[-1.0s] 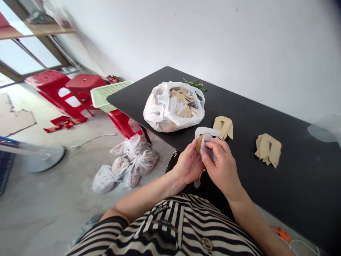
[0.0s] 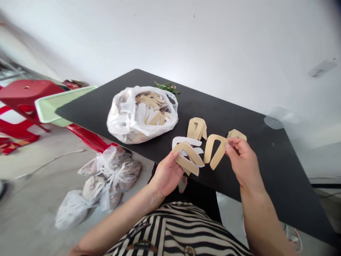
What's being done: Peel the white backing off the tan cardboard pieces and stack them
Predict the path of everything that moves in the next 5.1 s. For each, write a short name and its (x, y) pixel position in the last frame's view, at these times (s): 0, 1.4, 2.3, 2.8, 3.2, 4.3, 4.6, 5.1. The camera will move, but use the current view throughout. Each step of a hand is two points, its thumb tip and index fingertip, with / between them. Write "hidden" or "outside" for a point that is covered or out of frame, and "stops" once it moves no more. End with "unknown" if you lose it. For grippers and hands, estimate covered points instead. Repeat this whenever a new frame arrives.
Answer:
bunch of tan and white U-shaped pieces: (187, 154) (184, 151) (182, 160) (188, 167) (182, 157) (182, 161) (179, 157) (177, 157)
tan U-shaped cardboard piece: (216, 149) (237, 144) stops
tan U-shaped cardboard piece: hidden (184, 154) (183, 163) (191, 167) (196, 128) stops
tan U-shaped cardboard piece: hidden hidden hidden hidden hidden (185, 169) (183, 162) (180, 162)
left hand: (180, 151)/(185, 145) (176, 151)/(187, 150) (176, 154)/(183, 152) (183, 160)/(186, 153) (173, 151)/(179, 146) (181, 160)/(183, 154) (182, 158)/(181, 152) (181, 158)/(181, 152)
right hand: (226, 145)/(226, 141) (182, 165)/(183, 160) (189, 164)/(188, 154) (193, 153)/(190, 152) (200, 119)/(201, 116) (188, 160)/(183, 153) (180, 169)/(182, 157) (181, 169)/(184, 161)

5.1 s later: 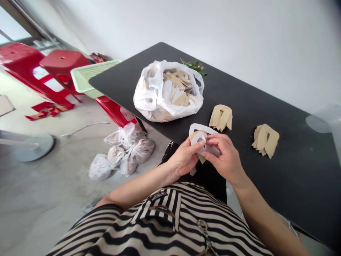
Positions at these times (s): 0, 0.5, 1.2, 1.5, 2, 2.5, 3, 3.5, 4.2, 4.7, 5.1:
bunch of tan and white U-shaped pieces: (200, 139) (202, 139) (204, 138) (206, 138) (207, 138) (207, 139) (206, 141) (217, 143) (225, 143) (218, 143) (205, 143)
tan U-shaped cardboard piece: (204, 145) (206, 147) (206, 146) (207, 147) (208, 147) (208, 147) (219, 145) (247, 144) (263, 139) (267, 139) (267, 139)
left hand: (207, 141)/(205, 135) (206, 144)/(206, 136) (212, 147)/(210, 135) (212, 145)/(210, 136) (212, 145)/(210, 136) (212, 144)/(211, 137) (206, 144)/(206, 134) (212, 143)/(213, 133) (221, 141)/(222, 132) (217, 142)/(219, 134) (200, 134)/(207, 133)
right hand: (203, 152)/(207, 145) (207, 153)/(207, 149) (211, 149)/(209, 148) (213, 146)/(208, 146) (212, 145)/(207, 145) (213, 145)/(209, 146) (228, 144)/(224, 144) (268, 138)/(264, 140) (277, 130)/(278, 129) (226, 144)/(224, 131) (227, 136)/(225, 133)

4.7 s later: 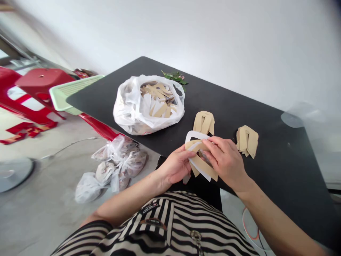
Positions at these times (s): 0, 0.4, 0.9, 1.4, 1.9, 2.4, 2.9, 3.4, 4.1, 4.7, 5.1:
bunch of tan and white U-shaped pieces: (199, 152) (188, 153) (185, 147) (184, 140) (183, 143) (183, 143) (183, 142) (181, 141) (179, 144) (183, 148) (192, 150)
tan U-shaped cardboard piece: (202, 159) (198, 156) (205, 123) stops
tan U-shaped cardboard piece: hidden hidden hidden (184, 146) (182, 151) (183, 150) (183, 150) (181, 150) (183, 153) (226, 152) (264, 140)
tan U-shaped cardboard piece: hidden hidden hidden hidden hidden hidden hidden hidden hidden (187, 144) (194, 147)
left hand: (197, 152)/(200, 142) (182, 145)/(189, 142) (177, 140)/(183, 138) (179, 143)/(189, 141) (179, 149)/(186, 142) (180, 149)/(187, 140) (180, 151)/(185, 138) (179, 151)/(184, 139) (184, 154)/(180, 142) (181, 145)/(180, 140) (188, 145)/(188, 142)
right hand: (207, 152)/(203, 140) (205, 145)/(202, 142) (213, 112)/(215, 110) (181, 155)/(183, 152) (181, 158)/(183, 154) (183, 159)/(184, 155) (184, 159)/(183, 157) (183, 159)/(181, 158) (186, 162)/(187, 159) (244, 147)/(244, 145) (271, 129)/(269, 131)

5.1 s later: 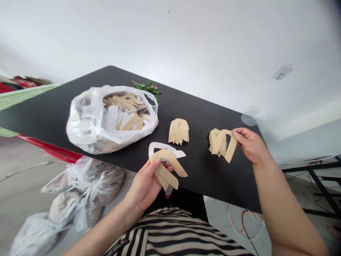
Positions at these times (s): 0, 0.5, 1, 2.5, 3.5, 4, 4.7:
bunch of tan and white U-shaped pieces: (166, 164) (170, 163) (156, 159) (159, 175) (159, 165) (160, 160) (166, 157)
tan U-shaped cardboard piece: (226, 144) (216, 144) stops
tan U-shaped cardboard piece: (169, 159) (175, 158) (161, 159) (180, 153) (178, 132) stops
tan U-shaped cardboard piece: hidden hidden hidden (165, 184) (166, 175) (166, 168) (188, 168)
left hand: (161, 159)/(161, 156) (165, 156)/(171, 153) (154, 164)/(161, 153) (154, 168)/(154, 157) (152, 160)/(152, 150) (159, 162)/(157, 150) (163, 161)/(164, 147)
right hand: (231, 133)/(230, 134) (221, 134)/(221, 131) (155, 176)/(159, 169) (184, 142)/(188, 142) (183, 131)/(181, 130) (166, 176)/(168, 169) (197, 165)/(195, 164)

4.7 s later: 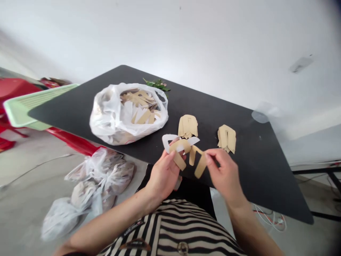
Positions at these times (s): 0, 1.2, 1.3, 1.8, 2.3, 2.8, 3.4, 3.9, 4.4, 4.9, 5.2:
bunch of tan and white U-shaped pieces: (178, 147) (186, 149) (183, 150) (171, 147) (174, 150) (169, 143) (176, 141) (174, 142) (184, 155) (186, 157) (190, 166)
tan U-shaped cardboard piece: (198, 159) (228, 137) stops
tan U-shaped cardboard piece: (180, 151) (186, 153) (183, 153) (174, 150) (177, 158) (189, 132) (189, 126) stops
tan U-shaped cardboard piece: hidden hidden hidden hidden hidden hidden hidden (173, 143) (183, 157) (186, 159) (195, 165)
left hand: (176, 150)/(176, 138) (178, 145)/(183, 140) (174, 146)/(181, 140) (167, 155)/(174, 145) (168, 152)/(176, 145) (164, 143)/(175, 140) (171, 143)/(176, 138) (181, 162)/(183, 145) (184, 173)/(190, 160) (189, 174)/(191, 162) (186, 169)/(191, 163)
right hand: (208, 155)/(206, 154) (213, 149)/(211, 143) (197, 160)/(193, 154) (170, 162)/(174, 156) (184, 151)/(184, 143) (192, 122)/(194, 122) (192, 116)/(193, 117) (179, 155)/(181, 154) (187, 170)/(187, 169) (190, 173)/(189, 173) (201, 171)/(198, 170)

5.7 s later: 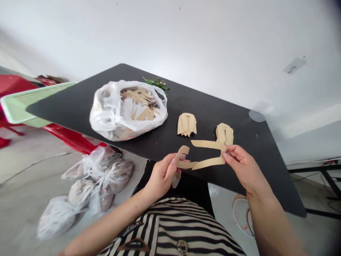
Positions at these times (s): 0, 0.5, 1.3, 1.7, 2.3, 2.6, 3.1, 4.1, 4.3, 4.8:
bunch of tan and white U-shaped pieces: (183, 158) (183, 159) (190, 153) (187, 155) (177, 164) (170, 160) (173, 154) hidden hidden hidden
tan U-shaped cardboard piece: (211, 154) (218, 161) (225, 135) (224, 131) (224, 131) (224, 131) (224, 131) (224, 131) hidden hidden
tan U-shaped cardboard piece: (183, 158) (182, 160) (189, 155) (189, 158) (179, 167) (189, 130) (187, 123) stops
tan U-shaped cardboard piece: hidden hidden hidden hidden (181, 164) (171, 160) (175, 155) (223, 144) (227, 133) (224, 135)
left hand: (179, 160)/(185, 156) (176, 158)/(182, 155) (181, 148)/(187, 151) (180, 148)/(183, 153) (169, 154)/(172, 159) (163, 151)/(169, 156) (164, 144)/(170, 150) (194, 170)/(203, 164) (193, 165)/(199, 163) (177, 138)/(180, 133)
right hand: (223, 153)/(221, 152) (227, 153)/(224, 151) (227, 122)/(226, 122) (214, 138)/(210, 137) (182, 149)/(184, 151) (193, 121)/(195, 122) (192, 112)/(194, 113) (235, 137)/(233, 139) (233, 125)/(233, 127) (227, 123)/(226, 123)

